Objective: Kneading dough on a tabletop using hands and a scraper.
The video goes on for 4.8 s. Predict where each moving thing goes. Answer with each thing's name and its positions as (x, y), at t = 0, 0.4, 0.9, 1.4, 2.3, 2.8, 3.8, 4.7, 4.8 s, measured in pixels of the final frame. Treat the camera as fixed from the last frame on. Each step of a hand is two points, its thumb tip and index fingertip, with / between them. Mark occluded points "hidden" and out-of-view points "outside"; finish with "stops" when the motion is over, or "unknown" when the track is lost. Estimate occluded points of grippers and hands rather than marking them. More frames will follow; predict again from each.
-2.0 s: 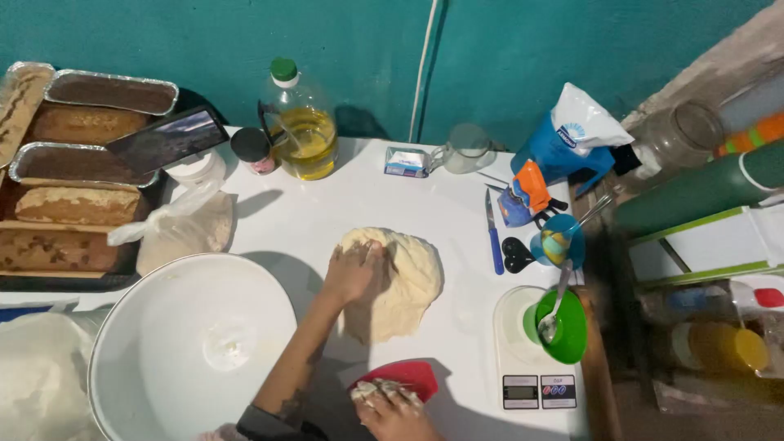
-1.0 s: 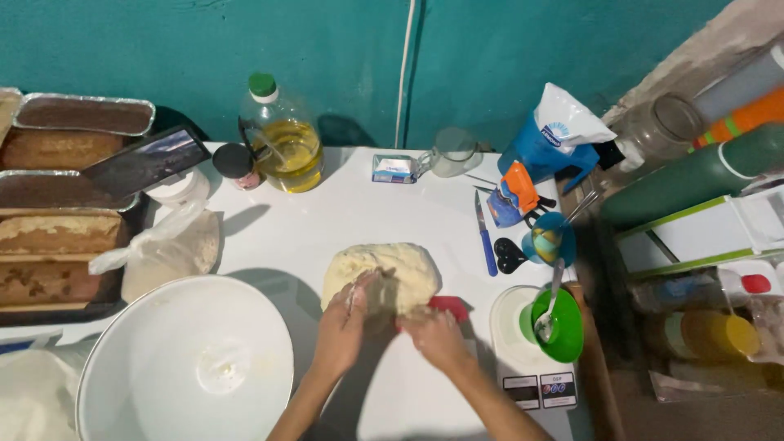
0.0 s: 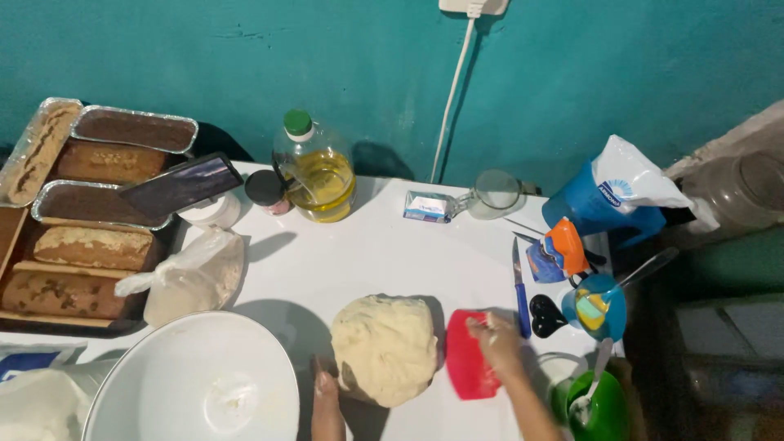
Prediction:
pale dough lump: (385, 348) (396, 336) (386, 372) (398, 363) (400, 368) (401, 379) stops
red plastic dough scraper: (472, 354) (436, 334) (432, 414) (423, 331) (482, 373) (424, 351) (427, 410) (445, 430) outside
left hand: (322, 373)/(321, 353) (357, 360)/(370, 335) (351, 437)/(344, 407) (369, 301)/(383, 305) outside/(419, 398) (408, 417)/(365, 375) outside/(428, 407) outside/(429, 424) outside
right hand: (471, 317)/(479, 321) (431, 322)/(428, 313) outside/(400, 434) (402, 305)/(403, 305) (485, 370)/(485, 352) (472, 345)/(459, 329) (505, 393)/(418, 351) (483, 369)/(397, 355) (480, 355)/(393, 342)

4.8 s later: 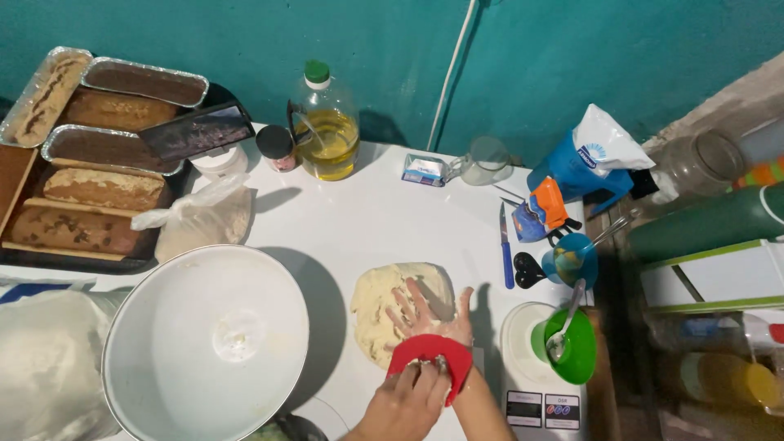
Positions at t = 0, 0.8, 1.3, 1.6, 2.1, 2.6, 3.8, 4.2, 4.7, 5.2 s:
red plastic dough scraper: (431, 365) (427, 340) (434, 338) (403, 317) (414, 352) (431, 381) (430, 360) (413, 341) (407, 346) (410, 341)
left hand: (433, 387)/(438, 363) (414, 367)/(417, 345) (423, 353)/(420, 322) (399, 327)/(391, 307) (401, 382)/(411, 360) (429, 410)/(438, 385) (421, 391)/(432, 365) (403, 365)/(408, 336) (392, 376)/(405, 351) (389, 354)/(397, 335)
right hand: (469, 280)/(395, 269) (474, 290)/(404, 279) (468, 292)/(399, 289) (454, 304)/(412, 292) (487, 312)/(414, 287) (475, 294)/(404, 285) (428, 342)/(420, 310) (425, 369)/(423, 320) (442, 365)/(423, 336) (450, 371)/(413, 348)

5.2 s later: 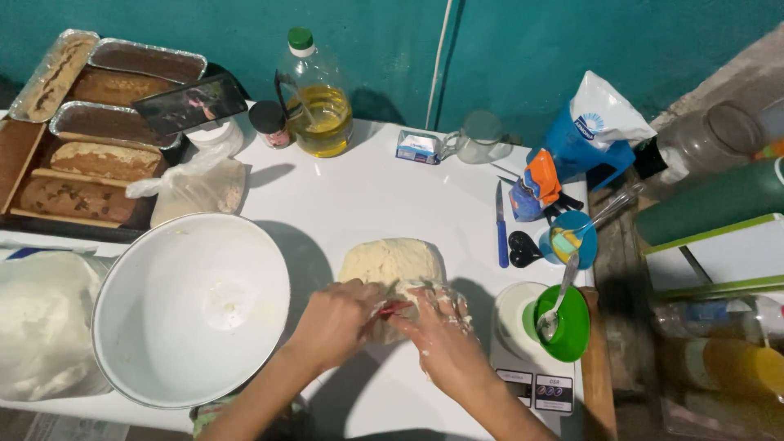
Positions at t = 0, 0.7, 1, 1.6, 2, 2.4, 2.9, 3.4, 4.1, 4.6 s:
red plastic dough scraper: (388, 309) (369, 304) (383, 301) (381, 294) (391, 291) (396, 309) (398, 295) (392, 269) (368, 289) (383, 283)
left hand: (368, 322)/(376, 303) (372, 316)/(378, 305) (373, 312)/(376, 300) (373, 318)/(372, 300) (375, 313)/(377, 291) (386, 317)/(381, 292) (386, 296)/(380, 288) (389, 271)/(383, 263) (367, 296)/(372, 287) (367, 296)/(388, 271)
right hand: (431, 342)/(394, 319) (439, 333)/(382, 320) (431, 346)/(394, 318) (421, 349)/(396, 324) (409, 346)/(401, 334) (420, 342)/(405, 325) (426, 335)/(424, 324) (416, 339)/(399, 334) (437, 341)/(402, 344) (432, 344)/(398, 339)

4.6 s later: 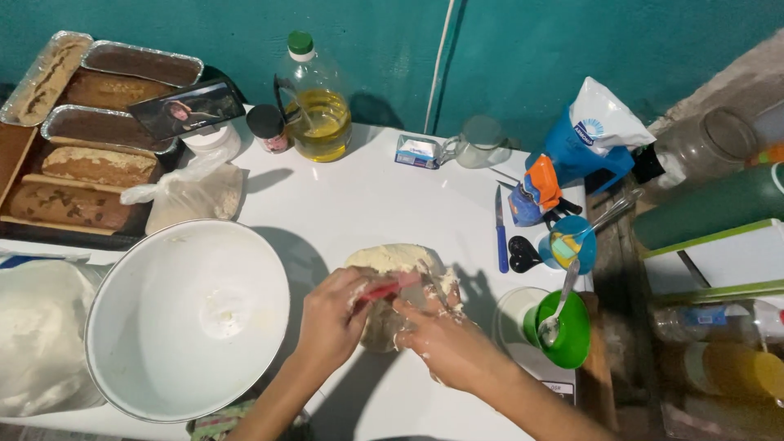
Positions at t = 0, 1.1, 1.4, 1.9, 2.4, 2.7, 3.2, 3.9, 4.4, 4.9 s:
red plastic dough scraper: (385, 289) (405, 312) (367, 279) (401, 297) (402, 286) (384, 295) (362, 275) (387, 310) (385, 301) (346, 281)
left hand: (369, 301)/(390, 277) (380, 325)/(383, 308) (361, 284)/(371, 276) (396, 304)/(405, 294) (384, 301)/(397, 281) (402, 318)/(402, 302) (399, 311)/(394, 306) (367, 326)/(388, 301) (387, 330)/(396, 305) (345, 281)/(336, 279)
right hand: (434, 350)/(400, 344) (416, 356)/(417, 355) (410, 366)/(409, 367) (428, 371)/(400, 367) (417, 366)/(388, 360) (403, 369)/(399, 366) (405, 376)/(401, 368) (411, 368)/(387, 368) (413, 368)/(402, 366) (407, 360)/(380, 351)

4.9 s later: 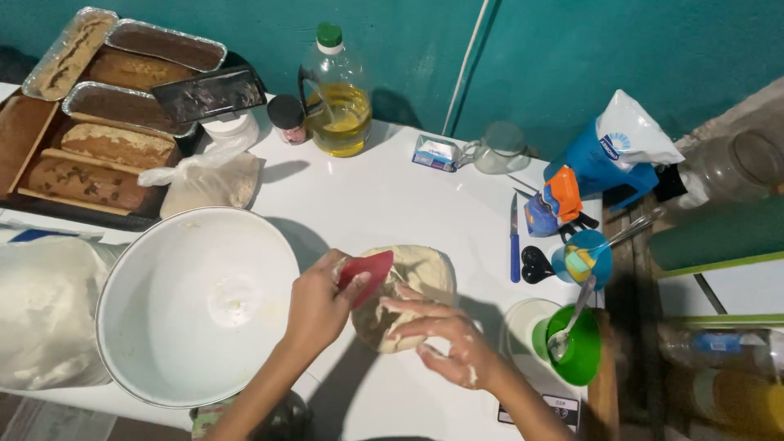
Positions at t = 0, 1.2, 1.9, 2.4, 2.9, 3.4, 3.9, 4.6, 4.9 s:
red plastic dough scraper: (365, 274) (421, 297) (404, 295) (402, 278) (417, 305) (387, 299) (404, 331) (400, 304) (402, 310)
left hand: (365, 273)/(355, 271) (406, 321)/(412, 285) (410, 326)/(420, 299) (397, 292)/(403, 268) (402, 330)/(405, 299) (395, 309)/(398, 285) (400, 365)/(412, 329) (390, 324)/(387, 300) (383, 329)/(385, 302)
right hand: (422, 358)/(396, 347) (484, 275)/(407, 263) (496, 285)/(426, 258) (475, 285)/(419, 266) (499, 295)/(427, 262) (456, 323)/(446, 264) (509, 290)/(439, 257) (515, 308)/(463, 249) (531, 300)/(453, 251)

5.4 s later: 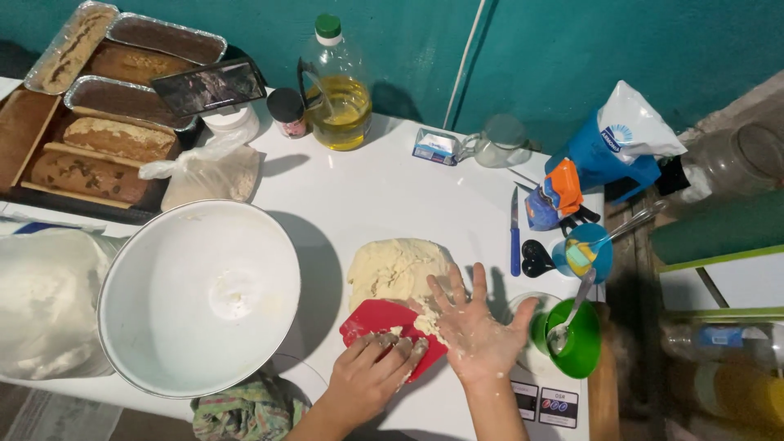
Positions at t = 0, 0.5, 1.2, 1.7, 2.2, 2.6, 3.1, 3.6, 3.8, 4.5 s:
red plastic dough scraper: (392, 336) (429, 338) (367, 329) (385, 307) (409, 327) (408, 312) (444, 306) (464, 284) (428, 299) (446, 283)
left hand: (404, 367)/(419, 342) (421, 369)/(428, 330) (398, 338)/(400, 322) (370, 288)/(371, 292) (326, 277)/(364, 252) (344, 279)/(370, 254) (448, 339)/(434, 278) (438, 364)/(445, 298) (433, 377)/(435, 315) (432, 381)/(454, 319)
right hand: (540, 299)/(477, 265) (529, 344)/(490, 250) (490, 343)/(457, 256) (381, 341)/(397, 294) (414, 333)/(421, 307) (419, 324)/(420, 301) (451, 299)/(450, 284) (475, 292)/(477, 274) (443, 307)/(431, 286) (463, 294)/(454, 277)

